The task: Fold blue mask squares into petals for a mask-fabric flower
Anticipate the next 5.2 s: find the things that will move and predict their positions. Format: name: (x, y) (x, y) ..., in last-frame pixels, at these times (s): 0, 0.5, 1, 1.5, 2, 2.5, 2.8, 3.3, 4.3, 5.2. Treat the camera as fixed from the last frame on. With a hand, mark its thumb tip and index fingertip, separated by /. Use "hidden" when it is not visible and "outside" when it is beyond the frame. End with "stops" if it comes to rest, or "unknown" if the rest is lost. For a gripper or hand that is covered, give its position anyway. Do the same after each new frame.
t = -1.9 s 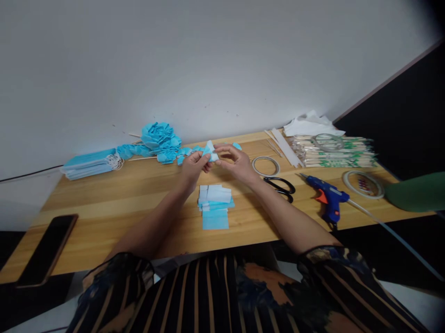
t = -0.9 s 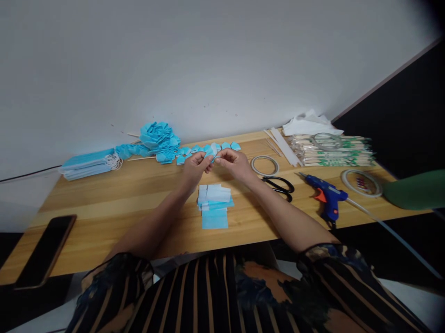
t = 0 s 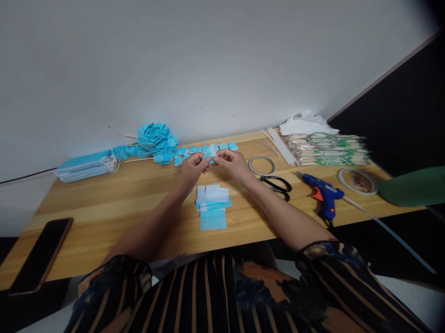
blue mask fabric piece: (211, 154) (211, 154) (212, 159) (215, 165) (212, 163) (213, 162) (211, 163) (211, 160) (212, 165) (211, 165)
left hand: (215, 156)/(208, 165) (216, 157)/(209, 165) (217, 161)/(209, 167) (220, 166)/(211, 170) (214, 163)/(208, 165) (213, 161)/(208, 163) (211, 162)/(207, 165) (214, 161)/(209, 166) (216, 165)/(210, 169) (215, 165)/(211, 167)
right hand: (211, 159)/(214, 160) (211, 159)/(215, 162) (215, 155)/(218, 163) (213, 159)/(215, 159) (216, 158)/(211, 159) (218, 157)/(209, 161) (219, 159)/(208, 161) (217, 151)/(212, 153) (214, 158)/(213, 156) (216, 159)/(210, 161)

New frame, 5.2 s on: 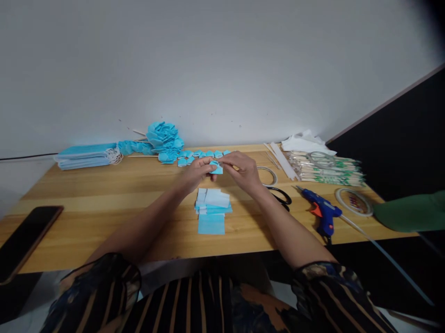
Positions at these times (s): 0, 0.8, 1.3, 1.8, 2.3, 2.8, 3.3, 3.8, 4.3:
blue mask fabric piece: (216, 167) (219, 170) (217, 166) (214, 168) (213, 162) (211, 160) (213, 159) (215, 161) (214, 164)
left hand: (221, 168)/(216, 169) (221, 171)/(218, 173) (221, 164)/(214, 168) (216, 163)/(212, 166) (214, 158)/(208, 162) (211, 156)/(207, 159) (215, 160)/(211, 166) (216, 161)/(212, 168) (218, 163)/(213, 165)
right hand: (222, 163)/(215, 164) (221, 162)/(220, 165) (224, 161)/(214, 162) (221, 161)/(212, 156) (217, 164)/(215, 156) (219, 166)/(213, 158) (217, 164)/(217, 165) (216, 164)/(220, 166) (215, 170)/(215, 169)

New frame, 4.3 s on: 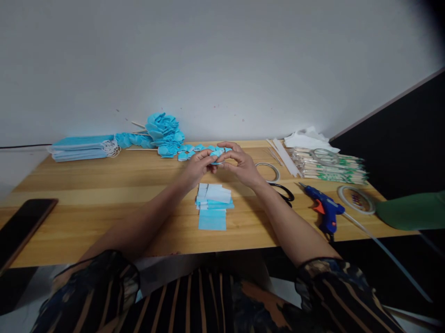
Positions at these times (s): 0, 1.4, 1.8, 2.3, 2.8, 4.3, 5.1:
right hand: (218, 164)/(217, 163) (219, 158)/(218, 156) stops

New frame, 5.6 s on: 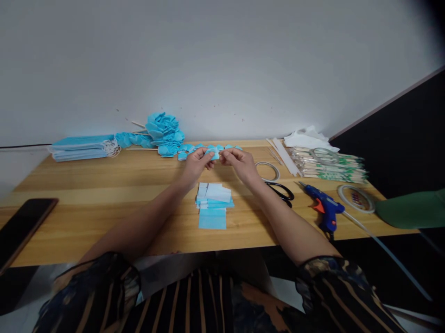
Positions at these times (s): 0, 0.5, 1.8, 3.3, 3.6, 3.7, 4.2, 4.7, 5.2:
blue mask fabric piece: (213, 154) (217, 158) (215, 156) (207, 172) stops
left hand: (217, 151)/(213, 156) (223, 154)/(215, 161) (219, 155)/(214, 159) (209, 172)/(202, 174) (209, 174)/(204, 175) (210, 175)/(205, 177) (215, 173)/(207, 178) stops
right hand: (222, 151)/(220, 157) (220, 156)/(221, 161) (243, 134)/(240, 141) (259, 181)/(257, 182) (261, 176)/(259, 178) (249, 175)/(244, 177) (216, 174)/(210, 175) stops

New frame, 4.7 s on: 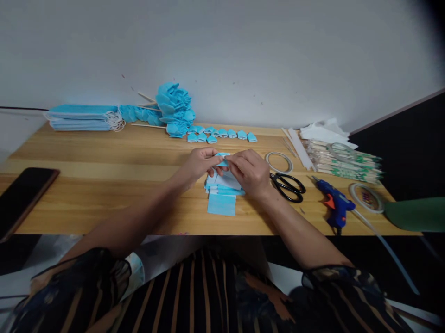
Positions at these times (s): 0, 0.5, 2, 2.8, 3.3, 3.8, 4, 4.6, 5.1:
right hand: (230, 160)/(223, 161) (229, 159)/(223, 162) (229, 157)/(227, 147) (271, 149)/(264, 142) (265, 169)/(261, 168) (270, 163)/(267, 166) (267, 156)/(262, 159) (235, 154)/(229, 156) (235, 155)/(229, 157)

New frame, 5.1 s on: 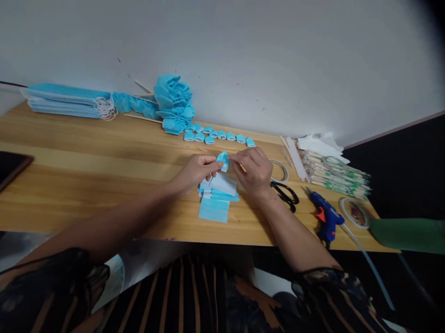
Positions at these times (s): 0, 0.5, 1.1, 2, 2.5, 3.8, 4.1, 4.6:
small white tape piece: (225, 167) (225, 165) (223, 165) (227, 167) (223, 161) (233, 155) (231, 157) hidden
right hand: (232, 159)/(226, 161) (231, 159)/(225, 161) (229, 160)/(223, 160) (228, 159)/(225, 147) (230, 160)/(225, 159) (237, 153)/(234, 159) (236, 156)/(232, 161) (233, 157)/(230, 164)

